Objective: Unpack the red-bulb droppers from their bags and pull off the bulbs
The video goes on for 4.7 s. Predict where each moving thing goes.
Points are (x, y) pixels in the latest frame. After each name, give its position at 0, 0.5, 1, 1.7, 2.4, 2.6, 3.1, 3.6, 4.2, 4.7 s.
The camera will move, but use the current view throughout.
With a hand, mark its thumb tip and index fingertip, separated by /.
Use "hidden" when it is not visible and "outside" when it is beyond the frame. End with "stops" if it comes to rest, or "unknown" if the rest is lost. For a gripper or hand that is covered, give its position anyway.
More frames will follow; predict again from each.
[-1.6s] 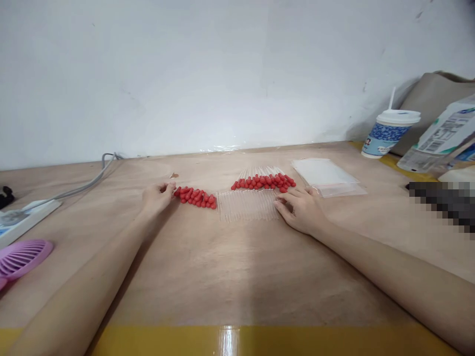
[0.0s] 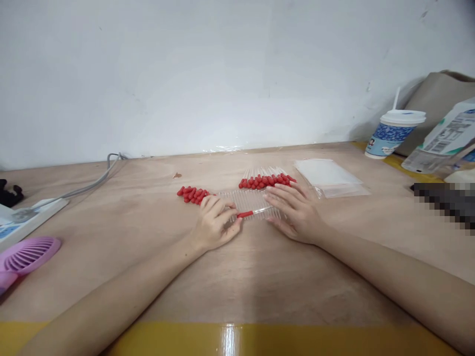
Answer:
red rubber bulb: (245, 215) (250, 216) (251, 218) (251, 224) (188, 179) (190, 183) (183, 184) hidden hidden hidden
clear glass dropper tube: (263, 210) (264, 216) (263, 219) (262, 223) (288, 194) (287, 198) (283, 205) hidden hidden hidden
red rubber bulb: hidden hidden hidden hidden hidden hidden (244, 184) (244, 182) (238, 182) (246, 218)
clear glass dropper tube: hidden hidden hidden hidden hidden hidden hidden (250, 172) (248, 173) (264, 221)
left hand: (240, 218)/(239, 214) (255, 225)/(257, 208) (256, 224)/(260, 215) (254, 227)/(256, 221) (189, 181)/(190, 176) (195, 187)/(191, 183) (195, 181)/(192, 181) (245, 186)/(240, 183) (236, 188)/(237, 187) (235, 224)/(241, 219)
right hand: (271, 217)/(265, 199) (265, 219)/(259, 216) (264, 220)/(256, 216) (266, 226)/(262, 224) (295, 197)/(289, 192) (294, 200)/(292, 198) (283, 201)/(284, 201) (284, 196)/(287, 196) (290, 192)/(288, 189) (267, 225)/(263, 214)

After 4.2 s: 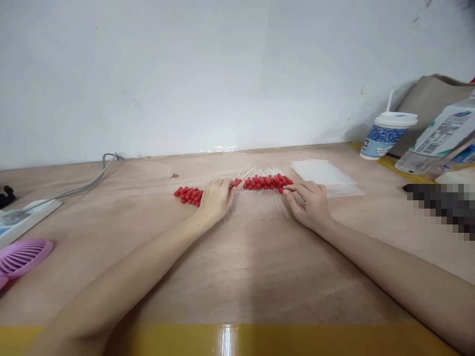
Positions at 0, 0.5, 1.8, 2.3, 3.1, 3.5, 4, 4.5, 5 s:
red rubber bulb: (235, 183) (244, 219) (246, 227) (243, 228) (206, 190) (176, 179) (171, 187) hidden hidden
clear glass dropper tube: (246, 174) (261, 221) (257, 227) (255, 227) (284, 192) (283, 197) (282, 202) hidden hidden
left hand: (234, 188)/(235, 187) (232, 224)/(238, 220) (248, 230)/(252, 225) (245, 230)/(249, 225) (204, 196)/(208, 185) (178, 182)/(174, 178) (176, 183)/(177, 185) (166, 181)/(173, 184) (166, 181)/(174, 184)
right hand: (286, 192)/(285, 189) (264, 225)/(260, 214) (259, 227)/(258, 229) (261, 231)/(259, 231) (288, 195)/(285, 193) (287, 196)/(282, 196) (285, 193)/(285, 194) (292, 189)/(289, 191) (287, 192)/(290, 202)

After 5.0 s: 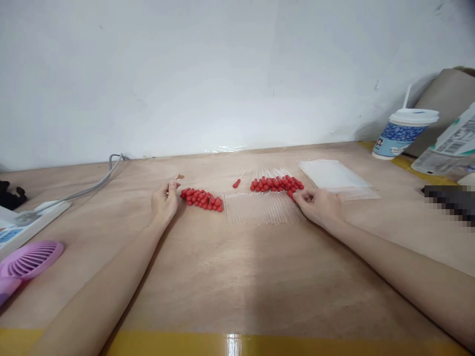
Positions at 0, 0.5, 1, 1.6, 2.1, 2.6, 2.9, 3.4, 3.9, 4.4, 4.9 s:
red rubber bulb: (237, 184) (237, 184) (237, 184) (229, 176) (241, 223) (252, 228) (252, 230) (253, 235) (252, 238) (252, 234) (256, 235)
clear glass dropper tube: (243, 174) (243, 174) (243, 174) (238, 163) (261, 220) (265, 228) (262, 229) (262, 235) stops
left hand: (172, 182)/(179, 185) (172, 183)/(179, 185) (225, 185)/(223, 186) (231, 181)/(227, 182) (241, 227)/(237, 224) (255, 234)/(261, 225) (254, 235)/(261, 226) (252, 239)/(259, 235) (252, 240)/(258, 237) (254, 239)/(257, 233) (256, 238)/(260, 232)
right hand: (296, 194)/(299, 204) (293, 192)/(300, 202) (294, 193)/(301, 204) (303, 184)/(303, 192) (271, 229)/(266, 214) (269, 229)/(264, 226) (264, 231)/(260, 227) (265, 237)/(265, 240) (266, 241)/(265, 241) (267, 238)/(262, 233) (265, 239)/(260, 235)

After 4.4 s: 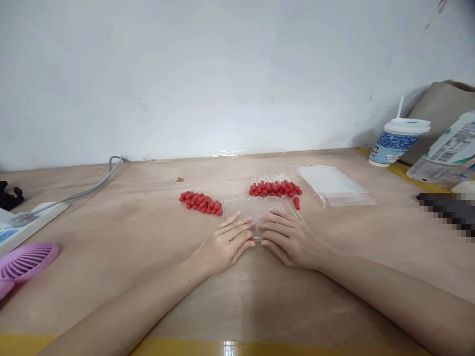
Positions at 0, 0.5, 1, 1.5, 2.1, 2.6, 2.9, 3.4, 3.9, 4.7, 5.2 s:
red rubber bulb: (250, 238) (254, 239) (253, 241) (251, 242) (248, 234) (253, 234) (252, 235) (252, 239) (251, 240) (194, 200) (190, 190)
clear glass dropper tube: (260, 238) (261, 239) (261, 241) (261, 243) (261, 234) (262, 234) (260, 235) (262, 238) (262, 239) (292, 199) (286, 209)
left hand: (252, 244)/(255, 238) (254, 243)/(259, 237) (251, 245)/(255, 243) (252, 244)/(251, 246) (252, 239)/(252, 234) (255, 237)/(259, 231) (255, 237)/(258, 235) (253, 237)/(252, 239) (251, 240)/(250, 241) (198, 202)/(204, 194) (192, 195)/(184, 190)
right hand: (265, 242)/(260, 237) (263, 243)/(258, 240) (264, 248)/(261, 245) (267, 247)/(263, 242) (264, 239)/(258, 232) (264, 235)/(257, 236) (264, 238)/(262, 242) (267, 241)/(262, 241) (269, 243)/(265, 241) (297, 205)/(294, 200) (284, 207)/(284, 205)

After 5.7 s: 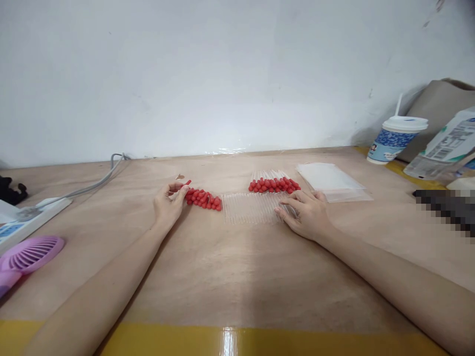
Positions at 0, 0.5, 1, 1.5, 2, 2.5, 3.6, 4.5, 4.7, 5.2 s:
red rubber bulb: hidden hidden (251, 186) (251, 186) (249, 182) (240, 212) (252, 222) (253, 228) (251, 227) (233, 208)
clear glass dropper tube: hidden hidden hidden hidden (252, 173) (257, 210) (261, 222) (262, 227) (262, 227) (284, 196)
left hand: (187, 186)/(183, 186) (185, 186)/(182, 186) (182, 183)/(183, 181) (251, 182)/(247, 183) (248, 179)/(246, 184) (234, 216)/(235, 214) (256, 227)/(261, 217) (254, 230)/(258, 226) (255, 232)/(257, 226) (232, 208)/(236, 203)
right hand: (278, 208)/(282, 204) (280, 206)/(282, 204) (277, 212)/(278, 207) (271, 226)/(269, 218) (272, 223)/(270, 217) (268, 222)/(263, 201) (264, 226)/(256, 218) (269, 231)/(263, 228) (270, 232)/(263, 228) (289, 200)/(283, 195)

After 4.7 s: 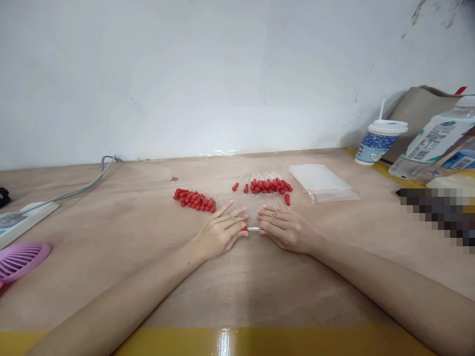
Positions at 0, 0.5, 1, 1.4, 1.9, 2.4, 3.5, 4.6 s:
red rubber bulb: (244, 228) (227, 210) (192, 182) (197, 199) (194, 198) hidden hidden hidden
clear glass dropper tube: (255, 228) (277, 197) (279, 201) (278, 210) hidden hidden hidden hidden
red rubber bulb: (235, 187) (235, 187) (235, 187) (235, 187) (235, 187) (235, 186) (245, 221) (250, 225)
clear glass dropper tube: (242, 177) (242, 177) (242, 177) (242, 177) (242, 177) (243, 177) (261, 221) (259, 225)
left hand: (248, 233)/(251, 227) (226, 210)/(230, 204) (194, 186)/(190, 178) (204, 201)/(204, 200) (206, 195)/(203, 197) (240, 186)/(232, 188) (248, 227)/(250, 216) (253, 229)/(256, 224)
right hand: (263, 233)/(256, 229) (281, 201)/(276, 196) (281, 202)/(279, 202) (272, 209)/(276, 204) (271, 210)/(275, 203) (283, 198)/(283, 204) (261, 223)/(254, 219) (262, 228)/(255, 227)

